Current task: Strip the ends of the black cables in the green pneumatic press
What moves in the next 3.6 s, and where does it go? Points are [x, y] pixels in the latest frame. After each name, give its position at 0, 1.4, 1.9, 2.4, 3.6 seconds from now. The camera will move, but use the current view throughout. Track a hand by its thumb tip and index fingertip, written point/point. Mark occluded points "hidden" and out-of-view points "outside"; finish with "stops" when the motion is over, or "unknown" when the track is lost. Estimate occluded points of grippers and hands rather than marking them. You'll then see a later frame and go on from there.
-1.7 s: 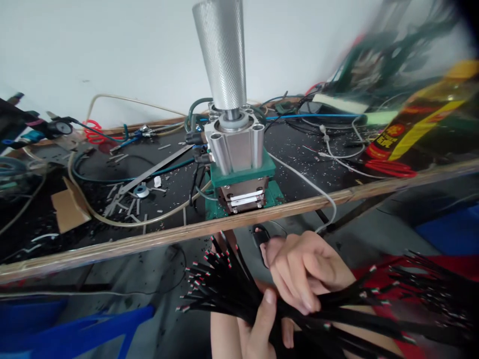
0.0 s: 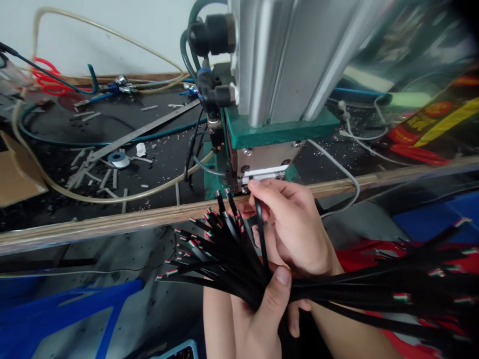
bundle of black cables: [281, 289] [297, 306] [303, 309] [292, 303] [283, 292]
left hand: [277, 266]/[278, 265] [290, 277]/[287, 279] unknown
right hand: [244, 178]/[256, 212] [339, 253]/[332, 295] [252, 229]/[261, 251] [257, 202]/[259, 228] [247, 177]/[250, 208]

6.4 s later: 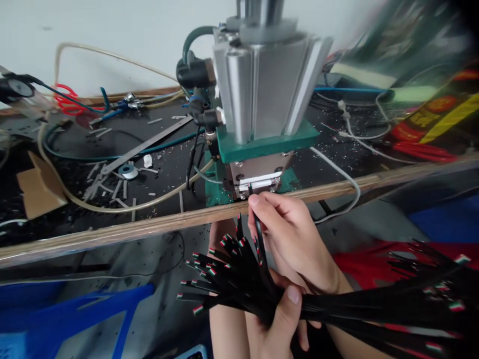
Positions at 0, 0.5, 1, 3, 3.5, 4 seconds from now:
bundle of black cables: [288, 302] [285, 300] [286, 302] [306, 330] [318, 326] [301, 321]
right hand: [248, 194]/[252, 230] [244, 188]/[250, 223] [243, 185]/[249, 219] unknown

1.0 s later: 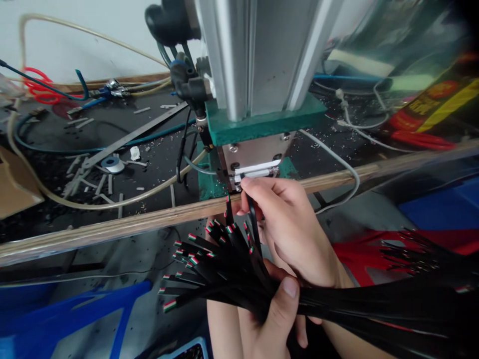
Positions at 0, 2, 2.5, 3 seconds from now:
bundle of black cables: [286, 297] [304, 322] [317, 319] [300, 314]
left hand: [284, 275]/[268, 269] [299, 297]/[283, 291] [309, 287]/[255, 260] [290, 289]/[251, 262]

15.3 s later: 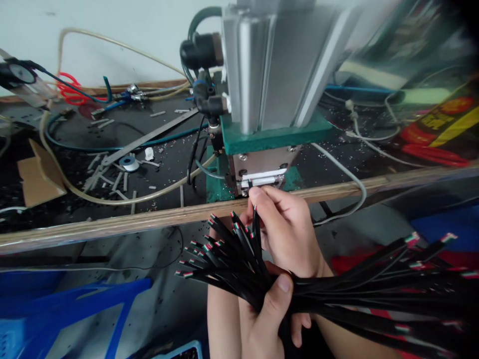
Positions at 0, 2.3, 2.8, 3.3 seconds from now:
bundle of black cables: [281, 292] [302, 326] [275, 303] [270, 290]
right hand: [247, 186]/[249, 223] [252, 273]/[276, 290] [248, 192]/[257, 231] [245, 181]/[252, 217]

